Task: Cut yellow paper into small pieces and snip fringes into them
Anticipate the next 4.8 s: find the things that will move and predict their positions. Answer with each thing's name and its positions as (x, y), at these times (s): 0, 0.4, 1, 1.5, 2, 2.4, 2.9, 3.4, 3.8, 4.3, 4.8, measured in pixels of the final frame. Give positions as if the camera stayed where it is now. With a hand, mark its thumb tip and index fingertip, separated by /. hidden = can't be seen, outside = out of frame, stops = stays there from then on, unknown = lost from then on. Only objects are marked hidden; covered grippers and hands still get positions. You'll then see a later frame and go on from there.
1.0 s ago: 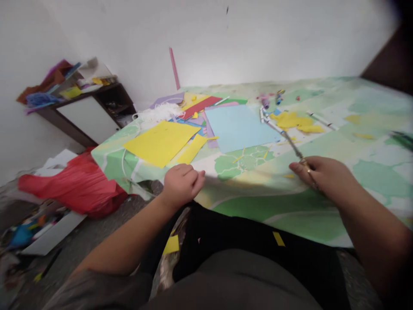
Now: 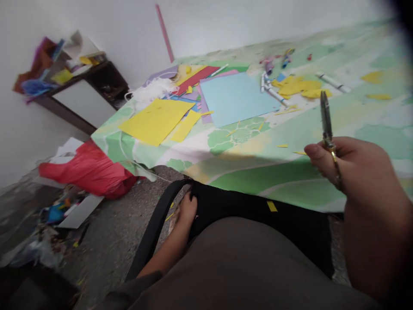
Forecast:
gold-handled scissors: (330, 145) (377, 167) (374, 174) (323, 161) (288, 165) (282, 154) (281, 134) (316, 119) (347, 127) (305, 156) (286, 165)
yellow paper strip: (185, 127) (185, 127) (185, 127) (188, 123) (192, 124) (200, 126) (224, 129) (255, 146) (246, 126) (255, 123) (250, 139)
narrow yellow paper scrap: (272, 206) (275, 210) (279, 199) hidden hidden hidden hidden hidden hidden hidden hidden
left hand: (201, 193)/(202, 192) (278, 225)/(275, 207) (280, 209)/(282, 196) (192, 127)/(179, 125) (187, 136)/(183, 130) (190, 132)/(187, 115) (210, 127)/(206, 107) (239, 124)/(233, 106) (253, 121)/(252, 124) (249, 123)/(247, 110) (236, 135)/(243, 130)
right hand: (302, 149)/(317, 162) (338, 169)/(350, 185) (341, 173)/(346, 191) (299, 164)/(311, 181) (269, 168)/(286, 179) (264, 162)/(279, 173) (260, 138)/(264, 147) (278, 137)/(284, 138) (305, 137)/(313, 147) (287, 169)/(310, 176) (270, 173)/(289, 180)

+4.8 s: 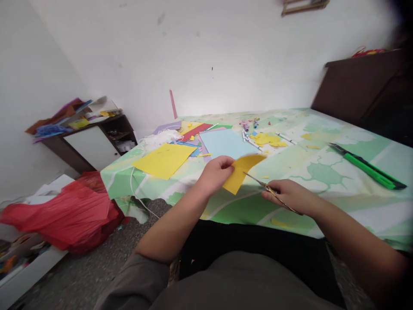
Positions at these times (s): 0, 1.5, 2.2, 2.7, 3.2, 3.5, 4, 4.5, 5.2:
gold-handled scissors: (268, 189) (268, 190) (289, 161) (263, 128) (260, 136) (258, 139) (256, 146) (258, 142) (253, 143)
yellow paper strip: (243, 171) (245, 172) (257, 187) (246, 150) (245, 154) (242, 149) (235, 140) (241, 142) (240, 140)
left hand: (233, 168)/(237, 165) (239, 172)/(239, 175) (262, 176)/(257, 177) (256, 139)/(252, 140) (251, 146)/(248, 147) (245, 142)/(244, 142) (230, 135)/(229, 134) (238, 136)/(236, 136) (242, 137)/(241, 140)
right hand: (259, 194)/(273, 200) (260, 196)/(275, 202) (266, 174)/(272, 174) (249, 137)/(254, 138) (250, 142)/(254, 148) (251, 141)/(254, 151) (249, 148)/(260, 152) (247, 145)/(251, 151) (247, 147)/(255, 150)

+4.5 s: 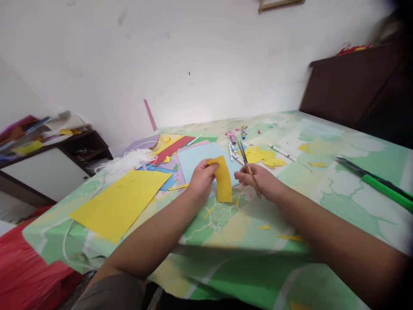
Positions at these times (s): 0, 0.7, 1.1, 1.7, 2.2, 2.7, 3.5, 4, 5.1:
gold-handled scissors: (248, 169) (242, 171) (245, 177) (247, 177) (248, 179) (249, 180) (243, 174) (243, 173) (247, 174)
yellow paper strip: (223, 179) (222, 175) (212, 162) (226, 175) (223, 182) (227, 181) (228, 183) (230, 184) (232, 186)
left hand: (219, 164)/(217, 161) (226, 165)/(225, 168) (211, 156)/(210, 161) (224, 171)/(226, 173) (222, 175)/(228, 169) (227, 169)/(224, 165) (226, 167)/(227, 170) (232, 173)/(223, 170) (231, 176)/(231, 177)
right hand: (233, 175)/(240, 180) (234, 178)/(245, 180) (234, 183)/(251, 187) (236, 184)/(253, 188) (237, 186)/(253, 189) (238, 183)/(252, 184) (244, 178)/(252, 174) (247, 177)/(252, 174) (243, 178)/(250, 172)

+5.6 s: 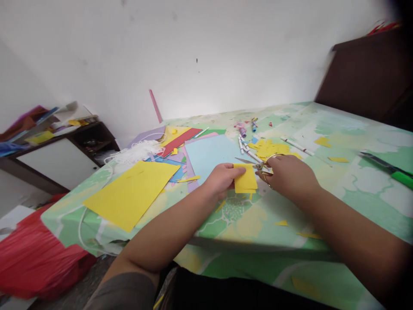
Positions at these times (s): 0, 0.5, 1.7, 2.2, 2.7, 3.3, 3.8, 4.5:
gold-handled scissors: (262, 168) (263, 168) (333, 285) (378, 303) outside outside outside outside
yellow paper strip: (245, 178) (246, 180) (283, 286) (312, 284) (342, 282) outside (203, 249) (189, 241)
small yellow paper rectangle: hidden hidden (265, 304) (194, 189) (215, 208) (207, 200) stops
left hand: (246, 170)/(247, 172) (248, 172)/(249, 173) (289, 280)/(257, 275) (195, 193)/(197, 193) (214, 218)/(212, 215) outside/(288, 299) (201, 257)/(204, 243) (183, 237)/(189, 230)
right hand: (260, 171)/(270, 173) (260, 171)/(276, 177) (296, 275)/(306, 283) unknown

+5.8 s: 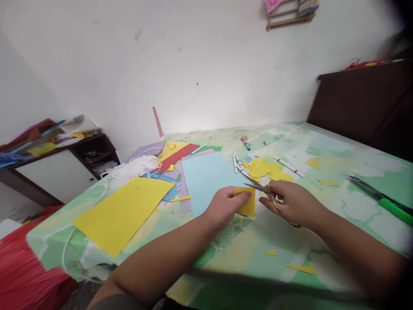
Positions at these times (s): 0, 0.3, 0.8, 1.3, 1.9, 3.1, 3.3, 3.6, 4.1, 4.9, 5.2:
gold-handled scissors: (268, 192) (264, 197) (262, 204) (263, 206) (261, 204) stops
yellow paper strip: (246, 201) (243, 204) (239, 207) (241, 212) (240, 212) (238, 210) (237, 211) (237, 208) (237, 208) (241, 210) (242, 209)
left hand: (252, 192)/(249, 199) (248, 195)/(247, 200) (248, 200)/(249, 206) (248, 203)/(249, 207) (249, 201)/(248, 204) (247, 199)/(245, 202) (246, 198)/(243, 201) (244, 195)/(243, 199) (245, 195)/(243, 201) (248, 201)/(248, 207) (248, 202)/(248, 207)
right hand: (260, 200)/(273, 202) (257, 206)/(275, 210) (255, 214)/(273, 216) (256, 216)/(272, 218) (256, 212)/(275, 215) stops

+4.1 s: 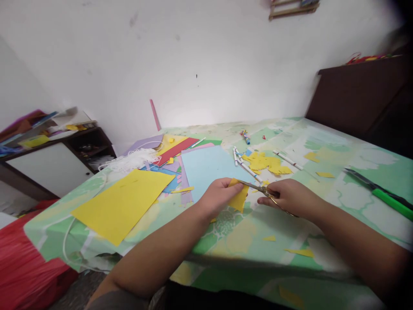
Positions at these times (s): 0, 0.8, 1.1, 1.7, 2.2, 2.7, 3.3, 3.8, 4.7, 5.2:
left hand: (247, 184)/(245, 190) (250, 189)/(249, 196) (250, 191)/(249, 196) (245, 184)/(245, 190) (245, 189)/(246, 192) (246, 193)/(249, 197) (246, 193)/(249, 197) (246, 192)/(246, 196) (245, 187)/(245, 192) (245, 188)/(245, 193)
right hand: (257, 200)/(278, 201) (256, 202)/(275, 204) (256, 202)/(277, 203) (257, 203)/(275, 203) (257, 206)/(273, 205) stops

